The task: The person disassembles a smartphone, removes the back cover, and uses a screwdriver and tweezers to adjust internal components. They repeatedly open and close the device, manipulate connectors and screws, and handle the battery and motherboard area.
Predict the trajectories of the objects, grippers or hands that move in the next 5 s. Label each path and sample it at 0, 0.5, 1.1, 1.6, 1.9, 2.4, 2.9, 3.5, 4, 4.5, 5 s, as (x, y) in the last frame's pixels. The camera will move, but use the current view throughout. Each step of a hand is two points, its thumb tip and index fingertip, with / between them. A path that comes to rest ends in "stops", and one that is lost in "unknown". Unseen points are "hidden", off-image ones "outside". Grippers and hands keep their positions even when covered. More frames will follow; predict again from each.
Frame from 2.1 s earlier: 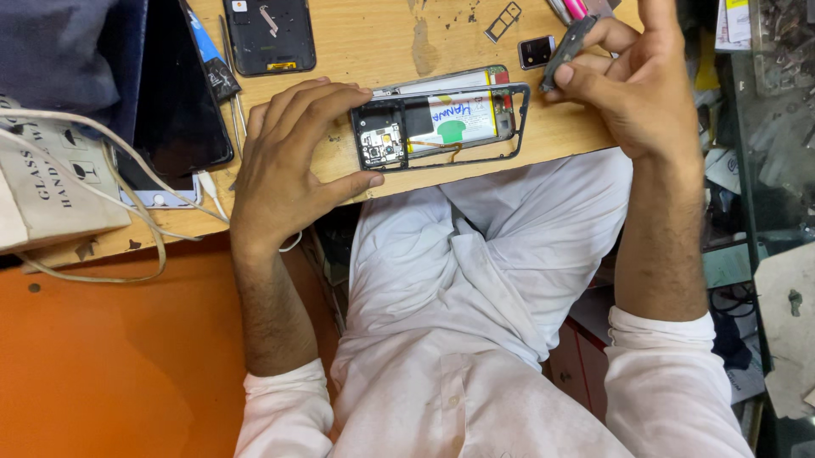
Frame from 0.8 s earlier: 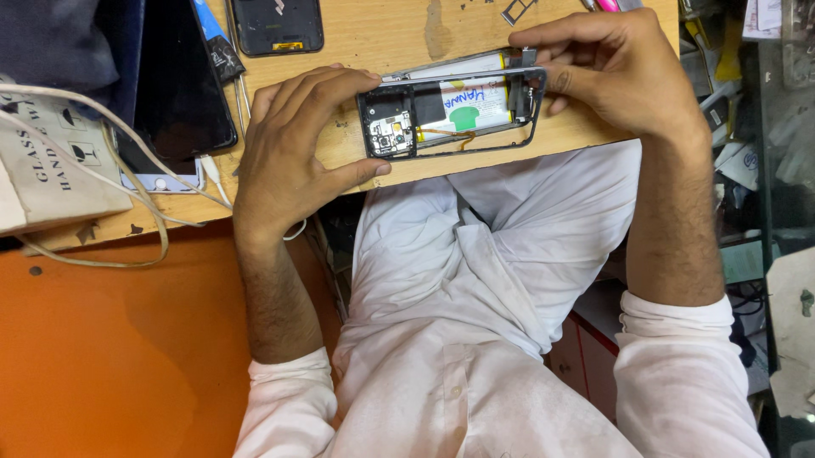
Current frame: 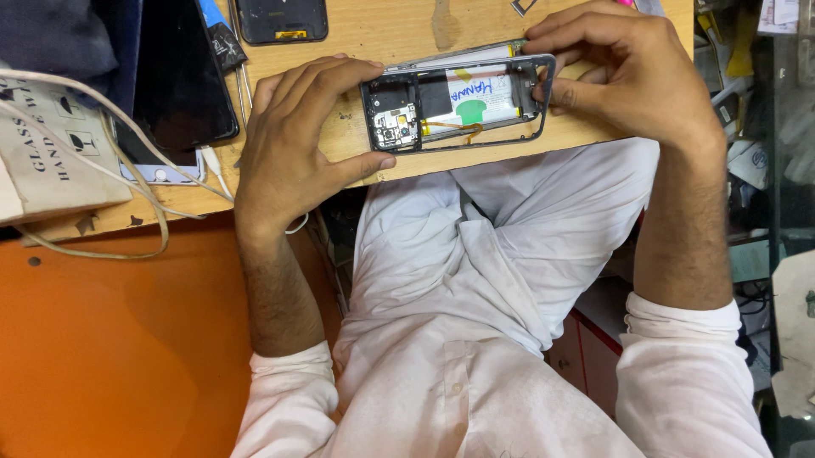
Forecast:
opened smartphone with white battery: (455, 97) (456, 96) (451, 94) (454, 93) (452, 91) (453, 94) (447, 98) (449, 117) (452, 116) (465, 144) (481, 123)
hollow phone frame: (457, 104) (460, 106) (455, 105) (454, 96) (452, 91) (453, 94) (447, 98) (449, 117) (452, 116) (465, 144) (481, 123)
small black speaker cover: (527, 79) (527, 78) (526, 77) (531, 78) (529, 76) (526, 83) hidden hidden hidden (535, 138) (567, 115)
left hand: (394, 168)/(372, 71) (393, 168)/(371, 71) (390, 167)/(366, 68) (388, 164)/(362, 73) (391, 162)/(363, 68) (391, 158)/(366, 63) (390, 158)/(363, 61) (396, 166)/(371, 74) (402, 169)/(375, 76) (411, 198)/(391, 105) (387, 133)/(380, 86)
right hand: (539, 86)/(534, 43) (536, 106)/(542, 60) (533, 108)/(546, 71) (536, 82)/(556, 72) (561, 47)/(553, 21) (541, 52)/(536, 32) (491, 115)/(501, 59) (475, 164)/(498, 83) (472, 152)/(493, 72) (556, 162)/(575, 138) (579, 128)/(578, 103)

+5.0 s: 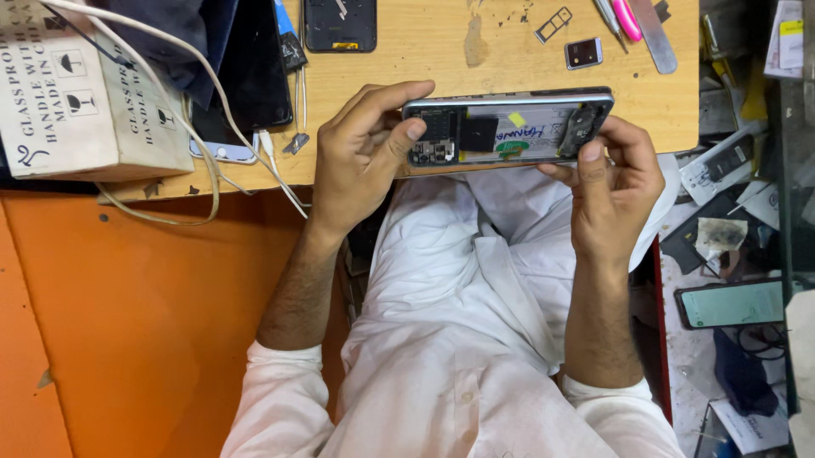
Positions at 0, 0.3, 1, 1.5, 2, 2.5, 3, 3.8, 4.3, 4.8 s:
opened smartphone with white battery: (506, 130) (501, 122) (482, 131) (491, 131) (510, 124) (519, 168) (474, 163) (441, 142) (447, 146) (460, 155)
hollow phone frame: (506, 130) (501, 122) (482, 134) (491, 131) (510, 124) (519, 168) (474, 167) (441, 142) (447, 146) (460, 155)
left hand: (425, 131)/(424, 91) (428, 129)/(427, 106) (436, 135)/(434, 118) (477, 138)/(468, 120) (462, 125)/(454, 111) (519, 189)/(514, 147) (452, 177)/(449, 151) (385, 142)/(412, 125) (394, 142)/(391, 130) (393, 163)/(386, 145)
right hand: (593, 141)/(593, 121) (548, 133)/(567, 96) (507, 147)/(515, 120) (505, 136)/(513, 120) (554, 135)/(554, 105) (523, 170)/(546, 141) (512, 177)/(518, 151) (472, 144)/(477, 128) (489, 144)/(484, 130) (541, 144)/(525, 136)

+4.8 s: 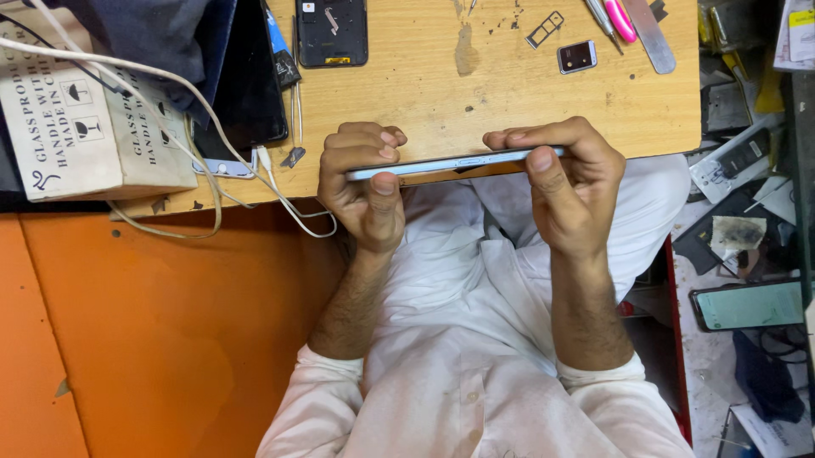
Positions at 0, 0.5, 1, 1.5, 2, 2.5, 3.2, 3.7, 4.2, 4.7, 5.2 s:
opened smartphone with white battery: (456, 164) (467, 156) (472, 159) (474, 145) (511, 102) (509, 154) (532, 151) (505, 120) (491, 111) (498, 110) (520, 84)
hollow phone frame: (456, 164) (467, 156) (472, 159) (474, 145) (511, 102) (509, 154) (532, 151) (505, 120) (491, 111) (498, 110) (520, 84)
small black speaker cover: hidden hidden hidden hidden hidden hidden (446, 191) (563, 159) (555, 106) (565, 101) (592, 71)
silver precision screwdriver: (601, 18) (601, 18) (601, 18) (601, 18) (601, 18) (601, 18) (601, 18) (601, 18) outside outside outside
left hand: (389, 175)/(383, 156) (471, 171)/(451, 144) (421, 156)/(423, 144) (417, 135)/(425, 132) (493, 160)/(500, 134) (491, 173)/(496, 140) (513, 226)/(515, 207) (455, 158)/(442, 81) (462, 157)/(440, 73) (470, 156)/(446, 72) (481, 91)/(463, 32)
right hand: (538, 151)/(522, 142) (536, 161)/(526, 144) (556, 186)/(510, 147) (562, 157)/(521, 130) (627, 123)/(617, 61) (527, 161)/(553, 141) (591, 169)/(624, 121) (523, 109)/(501, 63) (562, 18)/(564, 6) outside outside

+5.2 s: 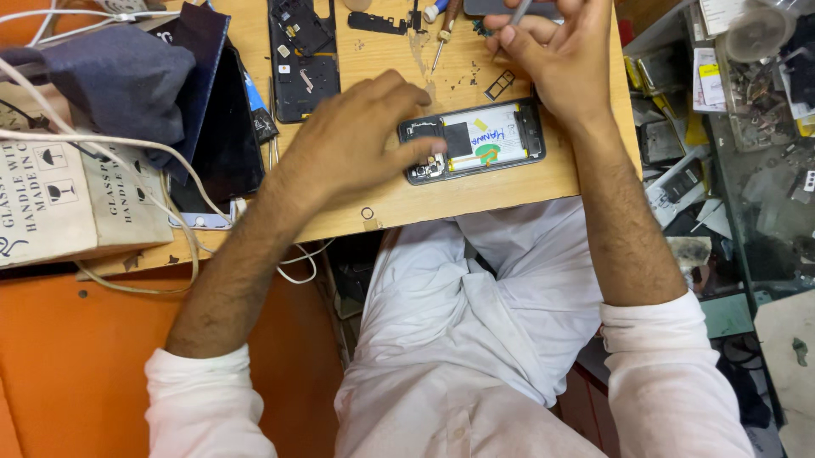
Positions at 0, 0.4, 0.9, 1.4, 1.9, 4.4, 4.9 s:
opened smartphone with white battery: (472, 141) (458, 131) stops
hollow phone frame: (472, 141) (458, 131) stops
small black speaker cover: (532, 129) (509, 117) (509, 117) (509, 117) (509, 117) (509, 117) hidden
silver precision screwdriver: (520, 13) (513, 23) (511, 30) (501, 39) (496, 42) hidden (533, 83)
left hand: (439, 149)/(419, 101) (423, 90)/(410, 85) (433, 97)/(420, 87) (450, 101)/(438, 77) (453, 92)/(441, 83) (394, 96)/(393, 92) (457, 91)/(445, 78)
right hand: (510, 29)/outside (499, 44)/(530, 5) (504, 48)/(541, 5) (491, 47)/outside (489, 49)/outside unknown

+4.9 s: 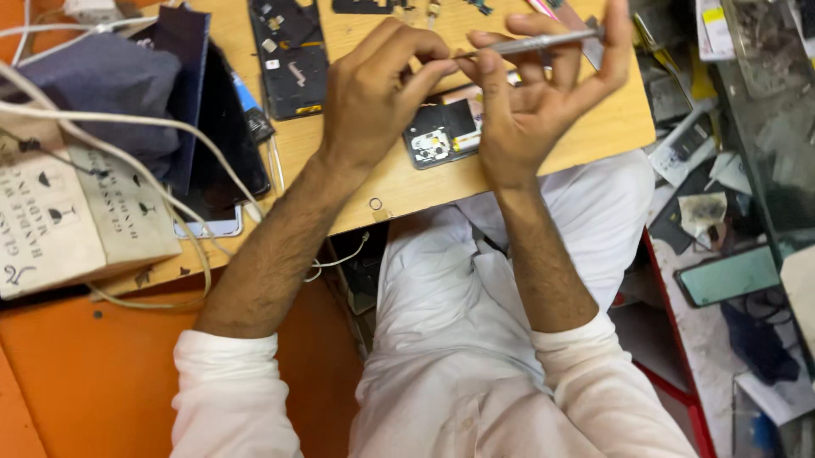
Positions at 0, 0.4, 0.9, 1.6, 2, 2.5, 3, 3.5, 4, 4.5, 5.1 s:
opened smartphone with white battery: (469, 127) (469, 127) (469, 127) (469, 127) (469, 127) (469, 127) (452, 128) (451, 123) (455, 124) (462, 133) (459, 127)
hollow phone frame: (469, 127) (469, 127) (469, 127) (469, 127) (469, 127) (469, 127) (452, 128) (451, 123) (455, 124) (462, 133) (459, 127)
silver precision screwdriver: (537, 43) (528, 61) (537, 62) (546, 59) (546, 58) (541, 56) (453, 86) (429, 93) (413, 98) (404, 115) (409, 116)
left hand: (453, 67)/(437, 56) (443, 83)/(426, 72) (447, 87)/(432, 71) (453, 88)/(435, 77) (453, 88)/(436, 79) (453, 101)/(433, 59) (396, 109)/(388, 104) (399, 110)/(387, 106) (402, 117)/(388, 109) (415, 118)/(400, 101) (403, 117)/(391, 109)
right hand: (487, 52)/(608, 23) (482, 65)/(620, 42) (491, 68)/(629, 43) (503, 64)/(642, 38) (502, 65)/(638, 38) (506, 64)/(637, 32) (435, 117)/(488, 46) (417, 122)/(434, 56) (415, 121)/(419, 65) (401, 115)/(402, 82) (410, 109)/(401, 88)

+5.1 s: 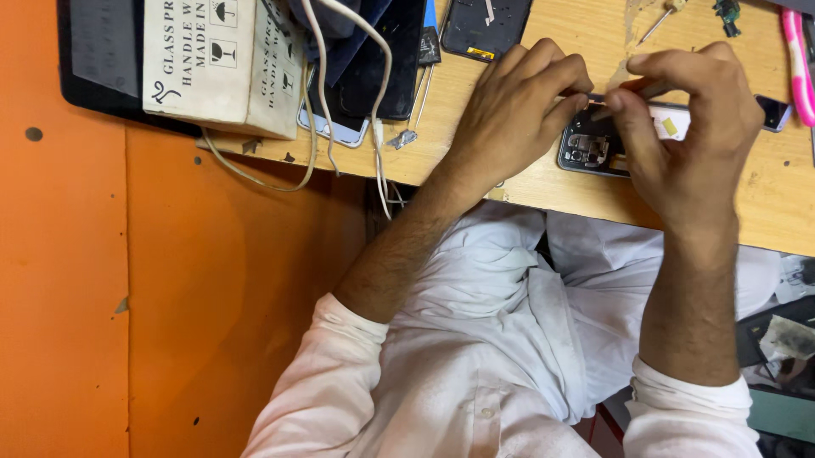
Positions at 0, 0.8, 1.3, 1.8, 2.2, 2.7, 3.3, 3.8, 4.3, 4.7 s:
silver precision screwdriver: (619, 102) (688, 61) (682, 71) (697, 74) (713, 53) (729, 44) (736, 44) (729, 45) (702, 84) (692, 92)
dark blue flat panel: (357, 32) (357, 32) (289, 9) (301, 13) (308, 16) stops
left hand: (581, 103)/(576, 88) (579, 92)/(574, 83) outside outside (569, 82)/(569, 55) (543, 94)/(558, 77) (543, 100)/(557, 82) (553, 100)/(563, 82) (590, 126)/(577, 97) (585, 119)/(577, 104)
right hand: (619, 97)/(642, 69) (669, 81)/(710, 38) (708, 82)/(792, 44) (719, 83)/(798, 49) (748, 44)/(753, 30) (696, 54)/(750, 22) (713, 49)/(788, 10) (710, 56)/(786, 18) (644, 100)/outside (641, 105)/(814, 76)

